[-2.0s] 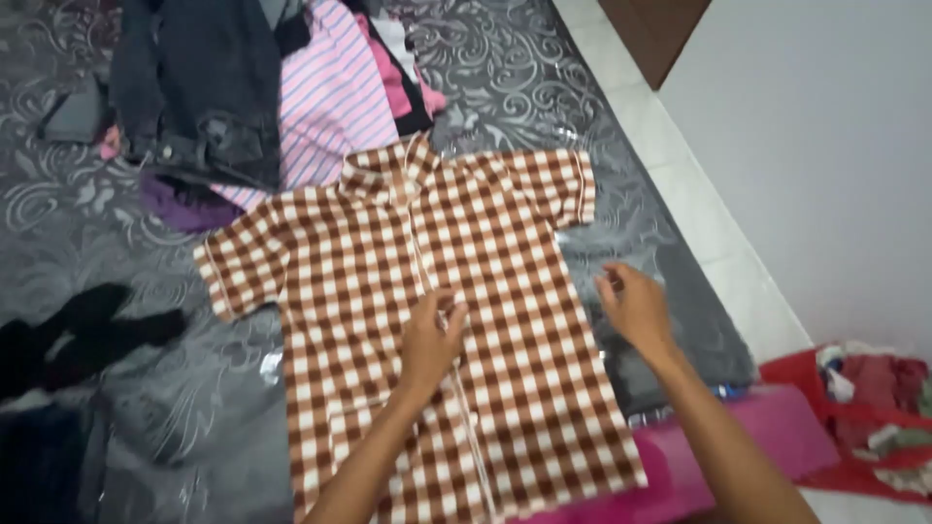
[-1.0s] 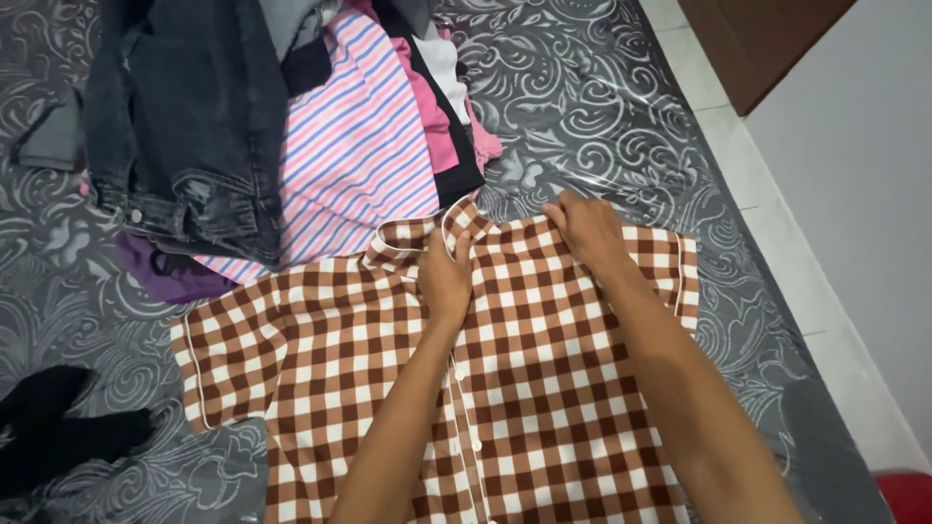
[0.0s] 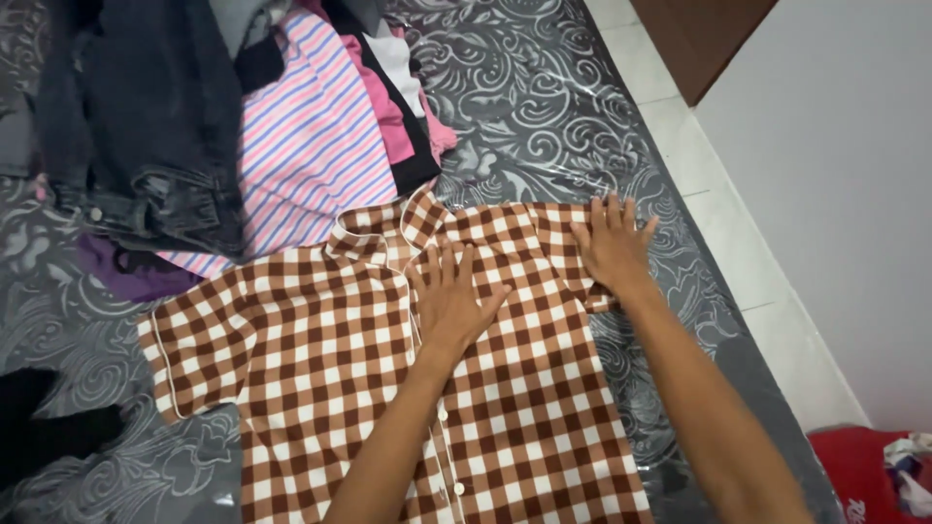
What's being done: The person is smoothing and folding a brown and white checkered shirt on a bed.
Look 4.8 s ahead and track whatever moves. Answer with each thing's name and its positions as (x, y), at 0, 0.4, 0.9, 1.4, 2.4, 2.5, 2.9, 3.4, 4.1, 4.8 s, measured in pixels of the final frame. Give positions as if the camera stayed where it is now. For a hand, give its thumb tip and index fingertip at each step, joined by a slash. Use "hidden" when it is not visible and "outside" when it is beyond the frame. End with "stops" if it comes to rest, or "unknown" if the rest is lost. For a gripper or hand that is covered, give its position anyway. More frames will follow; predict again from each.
brown and white checkered shirt: (425, 376) (425, 376) (426, 382) (437, 387) (428, 393) (428, 393) (428, 393) (428, 393) (462, 387) (444, 438)
left hand: (508, 291)/(469, 248) (506, 288)/(466, 247) (556, 304)/(536, 264) (581, 319)/(577, 306) (598, 333)/(587, 312) (598, 337)/(591, 309) (558, 336)/(531, 289) (381, 437)/(358, 391) (217, 379)/(172, 373) outside
right hand: (574, 223)/(596, 199) (498, 224)/(507, 193) (619, 288)/(647, 303) (647, 298)/(642, 291) (577, 237)/(592, 214) (579, 239)/(596, 215) (547, 246)/(569, 207) (459, 307)/(473, 272) (376, 362)/(390, 317) outside/(372, 511)

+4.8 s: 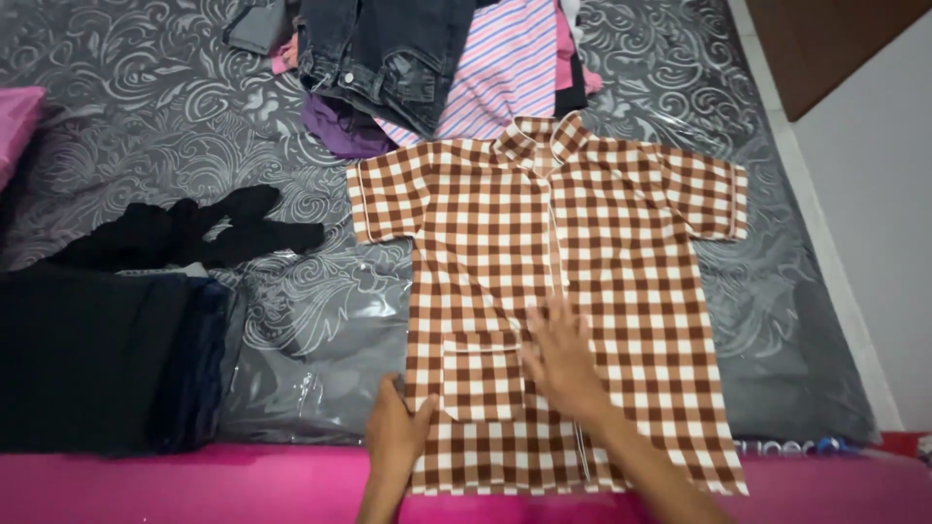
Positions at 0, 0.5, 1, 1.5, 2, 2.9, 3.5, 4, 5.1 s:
left hand: (435, 397)/(402, 381) (407, 440)/(391, 411) (413, 448)/(392, 417) (472, 519)/(479, 503) (486, 405)/(479, 383) (493, 329)/(462, 296) (494, 307)/(458, 275) stops
right hand: (521, 342)/(529, 304) (570, 431)/(576, 430) (566, 462)/(571, 469) (580, 460)/(584, 465) (562, 345)/(570, 348) (557, 273)/(560, 283) (548, 261)/(548, 275) (552, 231)/(554, 241) (518, 124)/(518, 134)

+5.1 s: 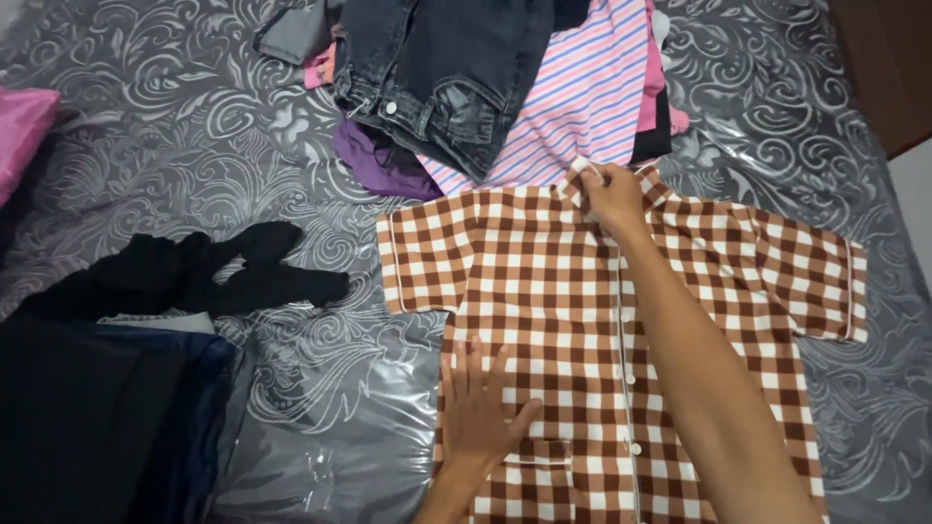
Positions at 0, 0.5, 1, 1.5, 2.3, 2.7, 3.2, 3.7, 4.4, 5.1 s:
brown and white checkered shirt: (623, 364) (628, 349) (624, 344) (619, 383) (619, 383) (619, 383) (619, 383) (651, 410) (652, 396) (645, 385)
left hand: (539, 401)/(505, 348) (533, 197)/(536, 185) (531, 189)/(525, 173) (432, 317)/(422, 297) (479, 455)/(472, 429) (499, 495)/(485, 453) outside/(511, 493) outside (475, 284)/(443, 242) (390, 293)/(379, 296)
right hand: (587, 171)/(584, 181) (588, 159)/(594, 162) (581, 160)/(596, 142) (636, 338)/(649, 318) (636, 474)/(644, 433) (693, 497)/(707, 448) outside/(846, 511) outside (774, 437)/(813, 409) outside

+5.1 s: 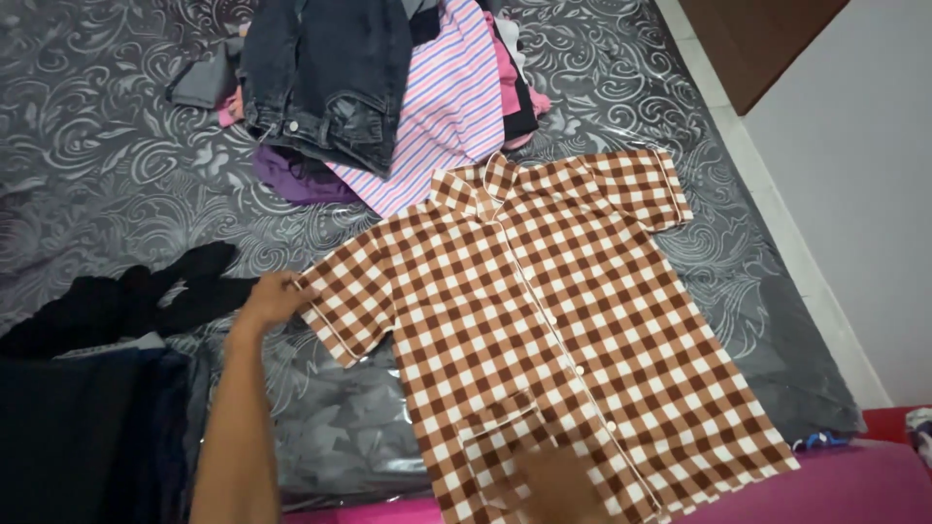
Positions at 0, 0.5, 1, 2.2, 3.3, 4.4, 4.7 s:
brown and white checkered shirt: (548, 323) (557, 330) (592, 346) (636, 295) (619, 325) (527, 350) (515, 358)
left hand: (315, 292)/(304, 297) (345, 320)/(300, 293) (364, 233)/(361, 213) (694, 331)/(686, 330) (589, 304)/(570, 266) (422, 393)/(376, 363) (426, 417)/(365, 392)
right hand: (503, 493)/(514, 482) outside outside (780, 423)/(770, 428) (757, 456)/(763, 453) (660, 372)/(678, 337) (667, 373)/(687, 342)

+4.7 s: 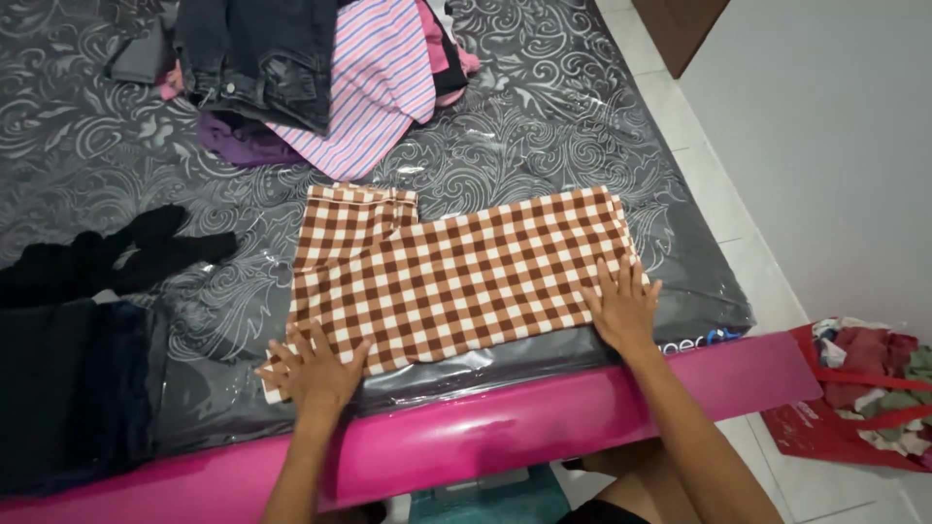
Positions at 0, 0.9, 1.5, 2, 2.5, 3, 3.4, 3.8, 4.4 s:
brown and white checkered shirt: (449, 285) (467, 278) (472, 282) (470, 277) (467, 278) (462, 290) (465, 289) (483, 287) (459, 269)
left hand: (368, 338)/(313, 325) (429, 235)/(431, 231) (439, 235)/(435, 236) (441, 234)/(429, 235) (486, 313)/(461, 281) (486, 330)/(459, 290) (451, 353)/(438, 329) (248, 442)/(218, 397) (312, 185)/(301, 181)
right hand: (584, 289)/(601, 262) (600, 212)/(607, 205) (645, 196)/(640, 190) (624, 223)/(632, 203) (633, 287)/(646, 228) (649, 309)/(666, 259) (643, 311)/(664, 266) (651, 298)/(681, 264) (420, 196)/(431, 191)

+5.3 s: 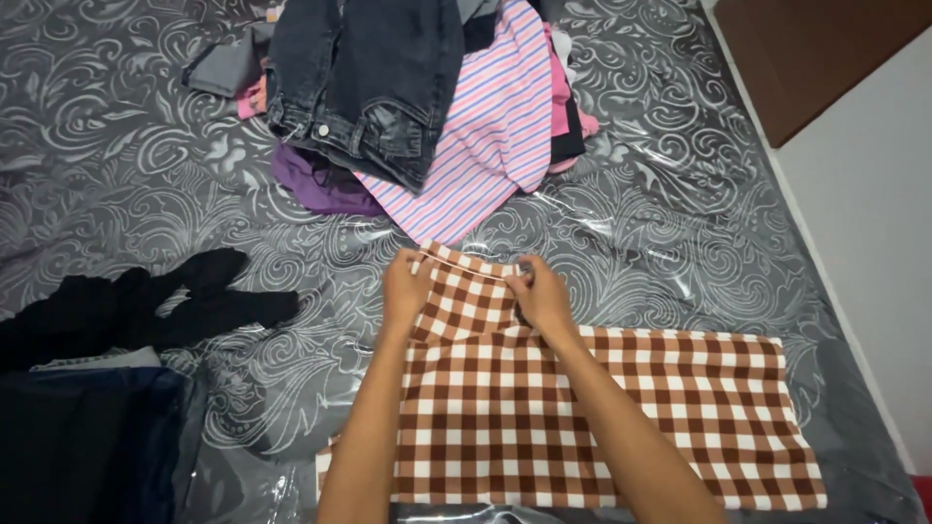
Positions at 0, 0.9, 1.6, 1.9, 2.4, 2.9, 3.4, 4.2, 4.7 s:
brown and white checkered shirt: (568, 408) (557, 407) (556, 413) (547, 406) (541, 402) (543, 400) (546, 402) (559, 409) (559, 409)
left hand: (430, 261)/(422, 259) (526, 353)/(478, 313) (521, 355)/(469, 308) (517, 354)/(464, 308) (581, 437)/(540, 376) (613, 516)/(578, 428) (621, 499)/(589, 429) (574, 483)/(520, 423) (514, 401)/(455, 353)
right hand: (500, 285)/(514, 267) (557, 351)/(566, 345) (772, 388)/(780, 386) (770, 364)/(772, 374) (773, 419)/(767, 387) (793, 489)/(804, 423) (755, 454)/(785, 425) (698, 438)/(727, 400) (613, 372)/(630, 337)

